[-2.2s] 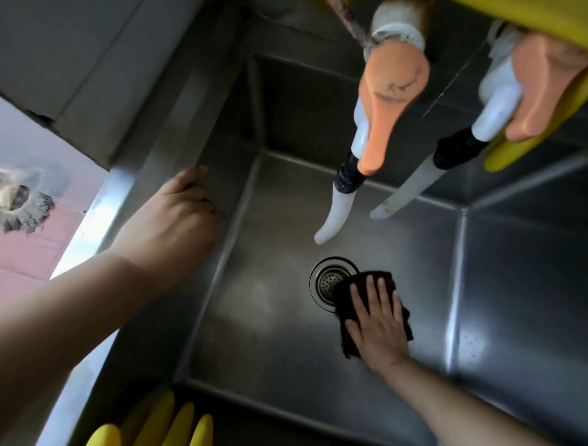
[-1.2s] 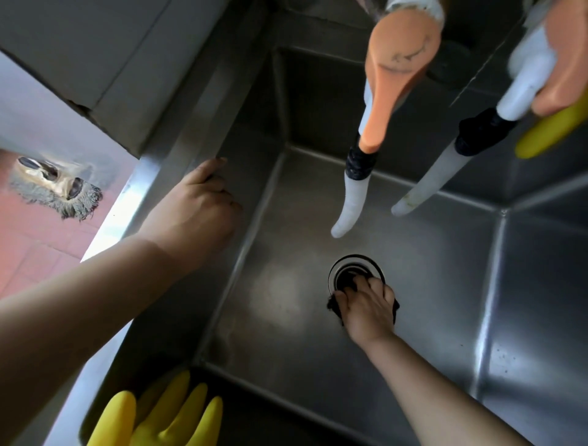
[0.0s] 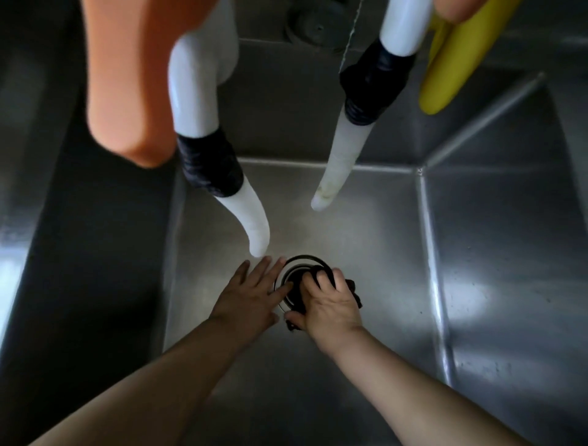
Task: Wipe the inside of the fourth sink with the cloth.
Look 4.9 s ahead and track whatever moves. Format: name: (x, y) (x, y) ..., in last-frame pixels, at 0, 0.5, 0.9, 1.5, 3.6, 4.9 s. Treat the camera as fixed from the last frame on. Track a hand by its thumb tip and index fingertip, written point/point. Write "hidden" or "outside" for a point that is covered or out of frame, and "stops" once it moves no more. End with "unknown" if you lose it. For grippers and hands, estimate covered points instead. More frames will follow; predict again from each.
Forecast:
dark brown cloth: (320, 293) (320, 301) (331, 310) (306, 214) (293, 175) (186, 405)
left hand: (280, 309)/(295, 272) (278, 309)/(294, 273) (277, 310)/(290, 269) (281, 312)/(286, 270) (72, 320)/(95, 275) (37, 328)/(73, 325)
right hand: (283, 306)/(298, 269) (285, 295)/(293, 292) (341, 299)/(338, 303) (295, 230)/(293, 202) (274, 189)/(297, 166) outside

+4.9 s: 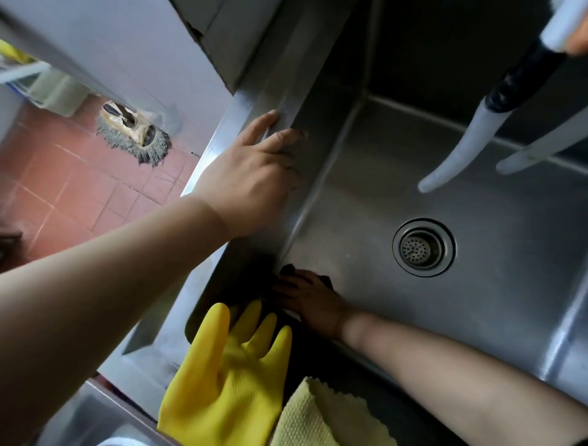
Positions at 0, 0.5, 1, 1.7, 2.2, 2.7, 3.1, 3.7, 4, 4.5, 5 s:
dark brown cloth: (301, 283) (366, 341) (340, 211) (421, 300) (402, 356) (537, 250) (479, 344) (386, 387) (482, 440) (501, 408) (518, 343)
left hand: (284, 175)/(291, 186) (287, 177)/(291, 183) (284, 173)/(290, 180) (290, 175)/(286, 181) (291, 211)/(304, 208) (357, 269)/(387, 248) (354, 282)/(377, 229) (350, 288)/(376, 230) (354, 281)/(378, 231) stops
right hand: (288, 310)/(270, 297) (371, 367)/(353, 363) (356, 234)/(326, 211) (434, 335)/(410, 297) (436, 388)/(392, 359) (509, 278)/(534, 239) (481, 377)/(472, 334) (407, 394)/(379, 374) outside (497, 413)/(490, 401) (485, 342)/(531, 322)

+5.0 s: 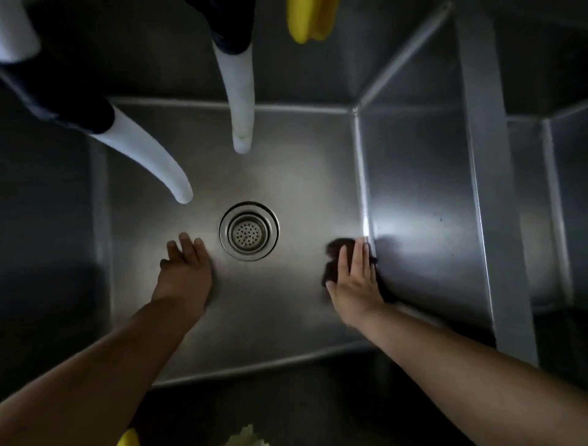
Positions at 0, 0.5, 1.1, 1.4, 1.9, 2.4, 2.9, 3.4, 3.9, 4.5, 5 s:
dark brown cloth: (346, 263) (324, 124) (208, 121) (329, 119) (327, 224) (286, 143) (300, 254) (296, 195) (193, 245) (290, 206) (315, 231)
left hand: (200, 301)/(194, 237) (204, 299)/(196, 233) (194, 296)/(191, 232) (198, 294)/(192, 231) (200, 299)/(192, 232) (198, 299)/(192, 234) (194, 289)/(192, 232) (199, 299)/(193, 233) (127, 268)/(120, 225) (187, 303)/(153, 243) (181, 284)/(155, 251)
right hand: (328, 276)/(347, 242) (302, 133)/(326, 108) (215, 136)/(201, 104) (317, 139)/(324, 106) (311, 247)/(321, 216) (272, 168)/(277, 132) (284, 287)/(287, 250) (288, 218)/(285, 185) (202, 273)/(178, 252) (279, 234)/(271, 196) (304, 259)/(299, 221)

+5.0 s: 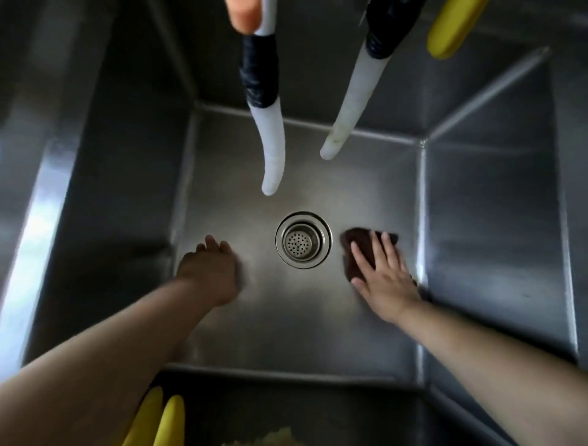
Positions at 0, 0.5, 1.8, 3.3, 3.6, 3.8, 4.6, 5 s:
dark brown cloth: (367, 253) (234, 278) (263, 320) (325, 316) (364, 223) (326, 173) (343, 135) (391, 222)
left hand: (236, 278)/(218, 243) (183, 227)/(184, 216) (121, 147)/(123, 150) (139, 170)/(136, 159) (155, 168)/(143, 174) (151, 172)/(145, 176) (148, 168)/(152, 155) (147, 167)/(142, 161)
right hand: (352, 280)/(353, 241) (233, 310)/(212, 281) (275, 361)/(246, 329) (334, 351)/(314, 322) (351, 244)/(357, 215) (313, 194)/(314, 164) (329, 164)/(335, 136) (373, 245)/(387, 214)

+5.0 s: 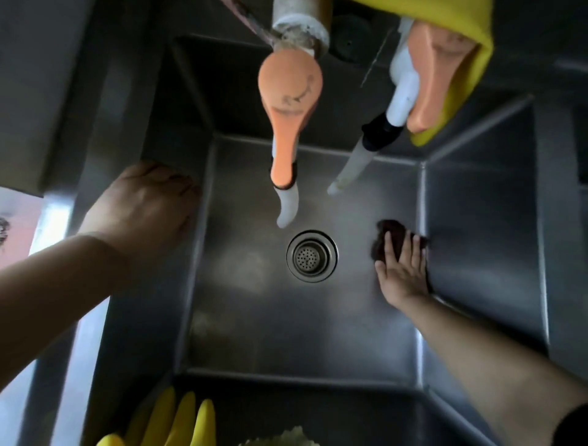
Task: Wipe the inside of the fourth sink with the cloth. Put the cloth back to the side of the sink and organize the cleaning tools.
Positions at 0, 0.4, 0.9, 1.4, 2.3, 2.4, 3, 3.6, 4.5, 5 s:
dark brown cloth: (393, 241) (388, 325) (315, 332) (430, 411) hidden hidden hidden hidden outside outside
left hand: (187, 214)/(179, 204) (182, 222)/(176, 216) (191, 213)/(186, 206) (353, 359)/(341, 303) unknown
right hand: (377, 262)/(390, 233) (376, 345)/(388, 314) (312, 334)/(325, 308) (391, 421)/(492, 352) unknown

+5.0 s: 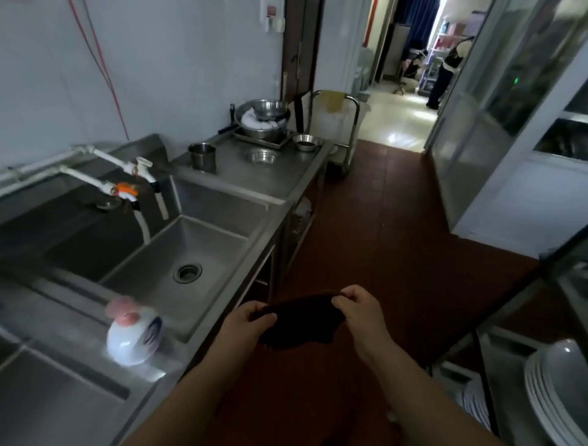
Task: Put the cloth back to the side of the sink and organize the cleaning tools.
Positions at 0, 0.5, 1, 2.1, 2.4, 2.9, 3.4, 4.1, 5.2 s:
dark brown cloth: (300, 321) (326, 218) (287, 180) (263, 191) (259, 192) (259, 192) (259, 192) (259, 192) hidden
white soap bottle with pink pump: (134, 336) (134, 336) (134, 336) (134, 336) (134, 336) (134, 336) (134, 336) (147, 294) (151, 162)
left hand: (276, 315)/(276, 320) (307, 216)/(308, 217) (273, 184)/(273, 187) (245, 194)/(241, 194) (236, 193)/(234, 191) (209, 208)/(205, 202) (141, 298)/(139, 283) (119, 283)/(119, 269) (173, 182)/(173, 184)
right hand: (332, 300)/(338, 306) (343, 204)/(343, 200) (299, 170)/(298, 167) (258, 176)/(254, 175) (243, 174)/(240, 176) (213, 198)/(214, 199) (127, 269)/(117, 273) (141, 245)/(145, 241) (148, 137)/(152, 135)

